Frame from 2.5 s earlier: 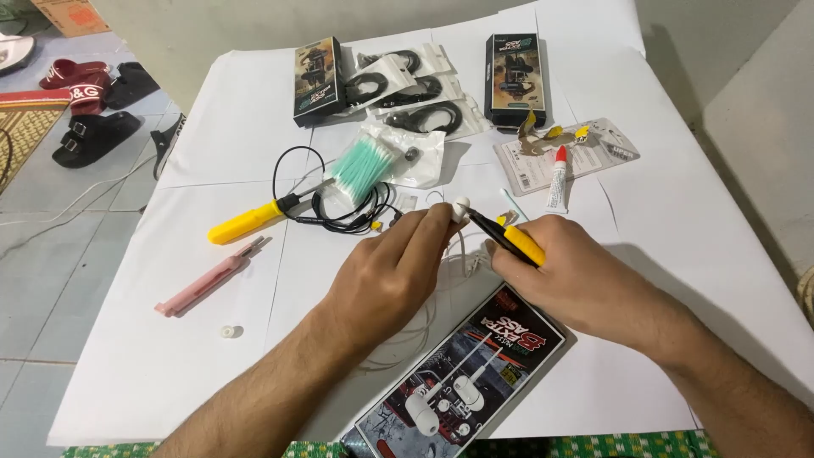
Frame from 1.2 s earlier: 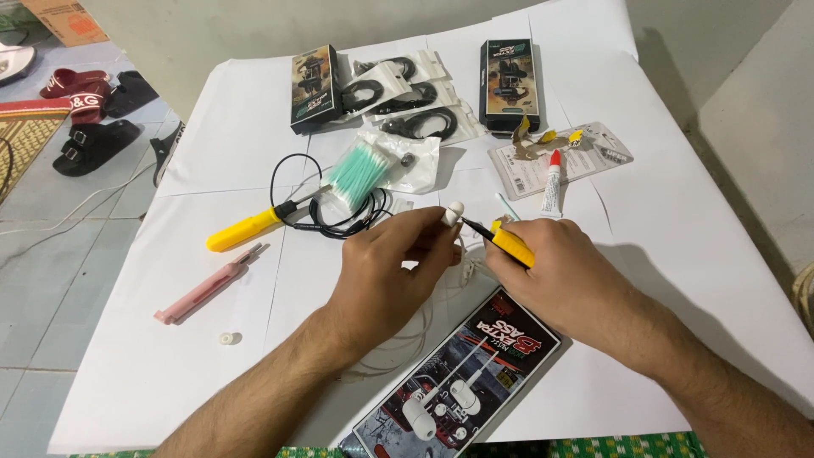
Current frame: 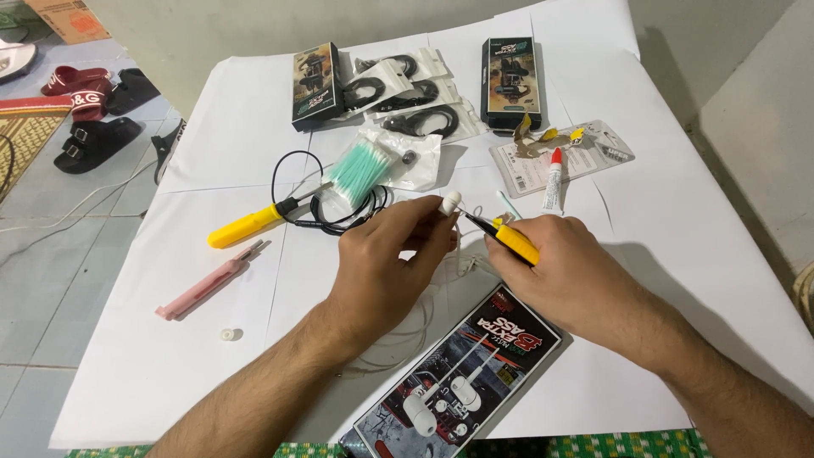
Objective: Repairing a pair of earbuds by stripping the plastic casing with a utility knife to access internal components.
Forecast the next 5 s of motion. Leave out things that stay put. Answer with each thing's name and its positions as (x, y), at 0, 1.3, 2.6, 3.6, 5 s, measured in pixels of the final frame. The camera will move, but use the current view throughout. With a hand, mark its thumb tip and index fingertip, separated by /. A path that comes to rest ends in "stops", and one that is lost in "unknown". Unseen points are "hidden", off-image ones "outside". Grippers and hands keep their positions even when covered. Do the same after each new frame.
yellow and black utility knife: (516, 244) (529, 238) (525, 251) (528, 266) (526, 269)
white wired earbuds: (449, 204) (445, 200) (450, 201) (452, 216) (454, 224)
right hand: (493, 246)/(533, 274) (485, 238)/(523, 250) (475, 244)/(523, 269) (468, 263)/(529, 298) (467, 266)/(535, 297)

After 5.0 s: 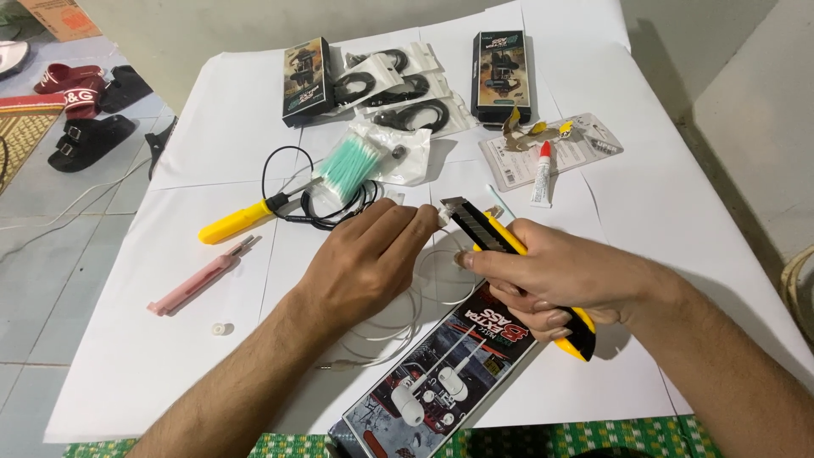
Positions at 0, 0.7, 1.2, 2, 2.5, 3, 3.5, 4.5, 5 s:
left hand: (427, 220)/(432, 212) (410, 211)/(419, 213) (404, 209)/(418, 210) (427, 224)/(433, 215) (426, 217)/(426, 223) (410, 215)/(425, 221) (428, 216)/(419, 223) (415, 225)/(435, 219) (424, 219)/(429, 219)

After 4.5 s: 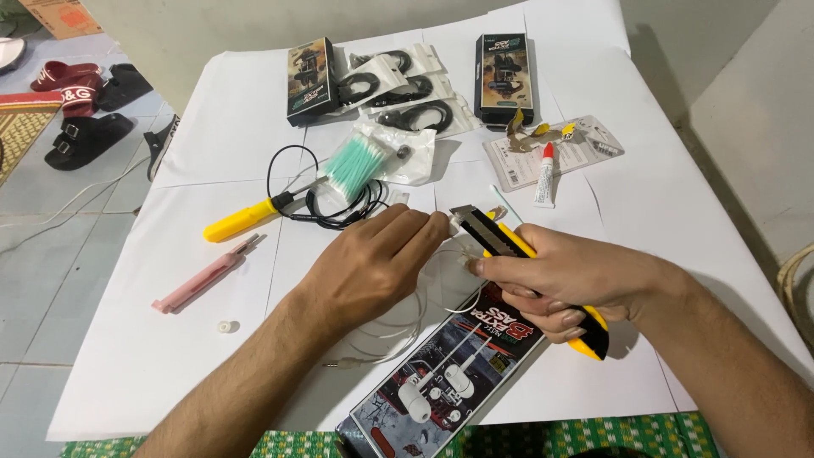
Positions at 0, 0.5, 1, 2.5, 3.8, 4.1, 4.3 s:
yellow and black utility knife: (524, 267) (517, 260) (521, 264) (518, 204) (489, 186) (355, 160) (406, 184)
white wired earbuds: (453, 225) (446, 212) (445, 211) (464, 215) hidden (487, 182) (482, 184)
left hand: (420, 224)/(440, 219) (429, 219)/(434, 219) (434, 221)/(435, 220) (451, 227)/(467, 218) (490, 175)/(497, 196) (325, 120)/(384, 143) (435, 151)/(431, 165)
right hand: (464, 264)/(539, 289) (464, 259)/(531, 282) (467, 262)/(531, 287) (474, 227)/(472, 210) (488, 223)/(489, 195) (486, 196)/(498, 189) (480, 195)/(497, 191)

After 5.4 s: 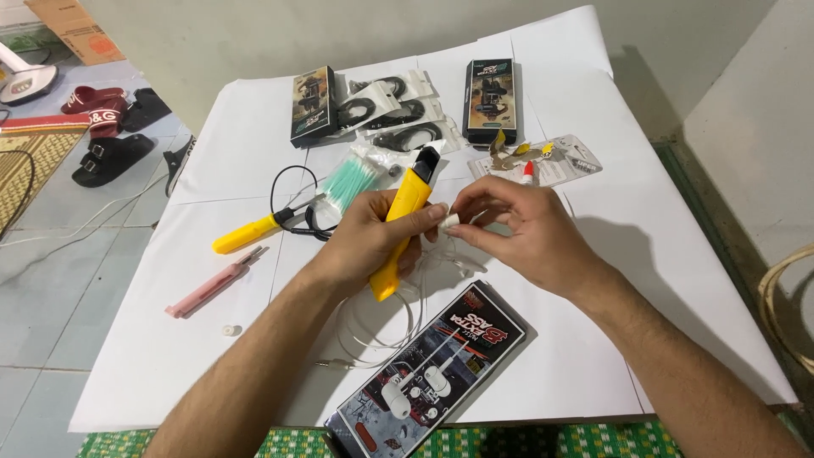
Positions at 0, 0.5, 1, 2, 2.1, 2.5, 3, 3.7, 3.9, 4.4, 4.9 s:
yellow and black utility knife: (404, 219) (387, 194) (408, 228) (409, 227) (409, 227) (413, 229) (413, 230) stops
white wired earbuds: (449, 224) (464, 196) (470, 186) (470, 189) (470, 192) (472, 192) (472, 192) (477, 201) stops
left hand: (442, 211)/(438, 222) (381, 173)/(420, 196) (434, 227)/(429, 226) (434, 233)/(426, 223) (433, 235)/(425, 225) (437, 239)/(426, 225) (441, 239)/(423, 227) (440, 246)/(426, 230) (437, 246)/(426, 230) (438, 250)/(426, 232) (442, 245)/(408, 239)
right hand: (458, 236)/(449, 209) (469, 206)/(463, 189) (483, 193)/(473, 183) (482, 193)/(474, 196) (481, 197)/(475, 198) (484, 206)/(481, 198) (484, 206)/(484, 198) (491, 211)/(479, 207) (491, 210)/(479, 207) (490, 213)/(483, 207) (488, 217)/(489, 207)

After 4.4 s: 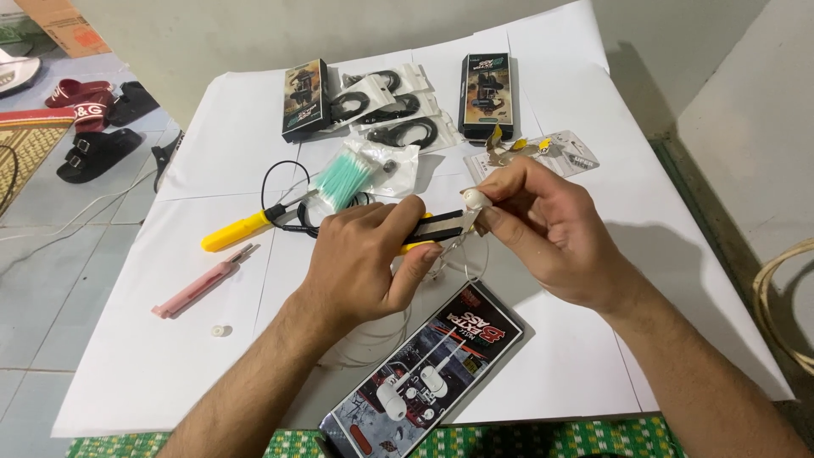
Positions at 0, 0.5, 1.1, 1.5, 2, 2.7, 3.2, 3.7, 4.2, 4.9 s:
yellow and black utility knife: (407, 234) (409, 234) (411, 231) (411, 231) (409, 237) (398, 228) (377, 211) (403, 215) (403, 239) (397, 238)
white wired earbuds: (474, 200) (473, 198) (471, 193) (473, 197) (476, 207) (493, 189) (458, 208) (451, 226) (452, 245) (461, 209)
left hand: (434, 248)/(421, 230) (438, 243)/(403, 237) (440, 240)/(405, 235) (440, 239)/(406, 237) (434, 247)/(408, 238) (421, 240)/(399, 229) (428, 205)/(407, 219) (442, 222)/(436, 228) (438, 236)/(430, 239) (428, 244)/(407, 247)
right hand: (487, 210)/(480, 205) (484, 214)/(486, 204) (476, 210)/(484, 201) (484, 214)/(485, 204) (492, 218)/(479, 212) (507, 202)/(497, 199) (469, 224)/(462, 202) (457, 234)/(458, 218) (458, 258)/(443, 233) (467, 230)/(446, 210)

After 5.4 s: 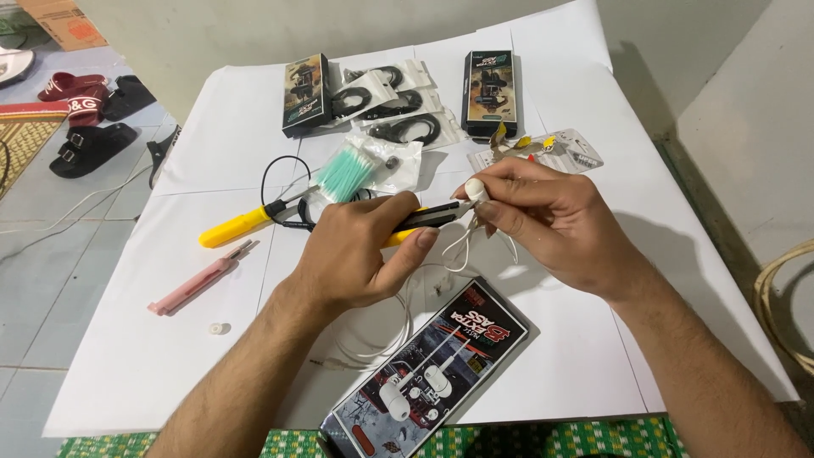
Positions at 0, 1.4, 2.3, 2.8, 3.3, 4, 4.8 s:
left hand: (430, 234)/(404, 237) (435, 229)/(404, 226) (436, 231)/(406, 229) (443, 233)/(410, 228) (445, 237)/(408, 227) (429, 212)/(396, 224) (437, 227)/(410, 226)
right hand: (483, 213)/(459, 182) (477, 204)/(453, 185) (483, 199)/(452, 186) (477, 204)/(460, 208) (480, 210)/(466, 181) (467, 211)/(455, 185) (480, 208)/(465, 171)

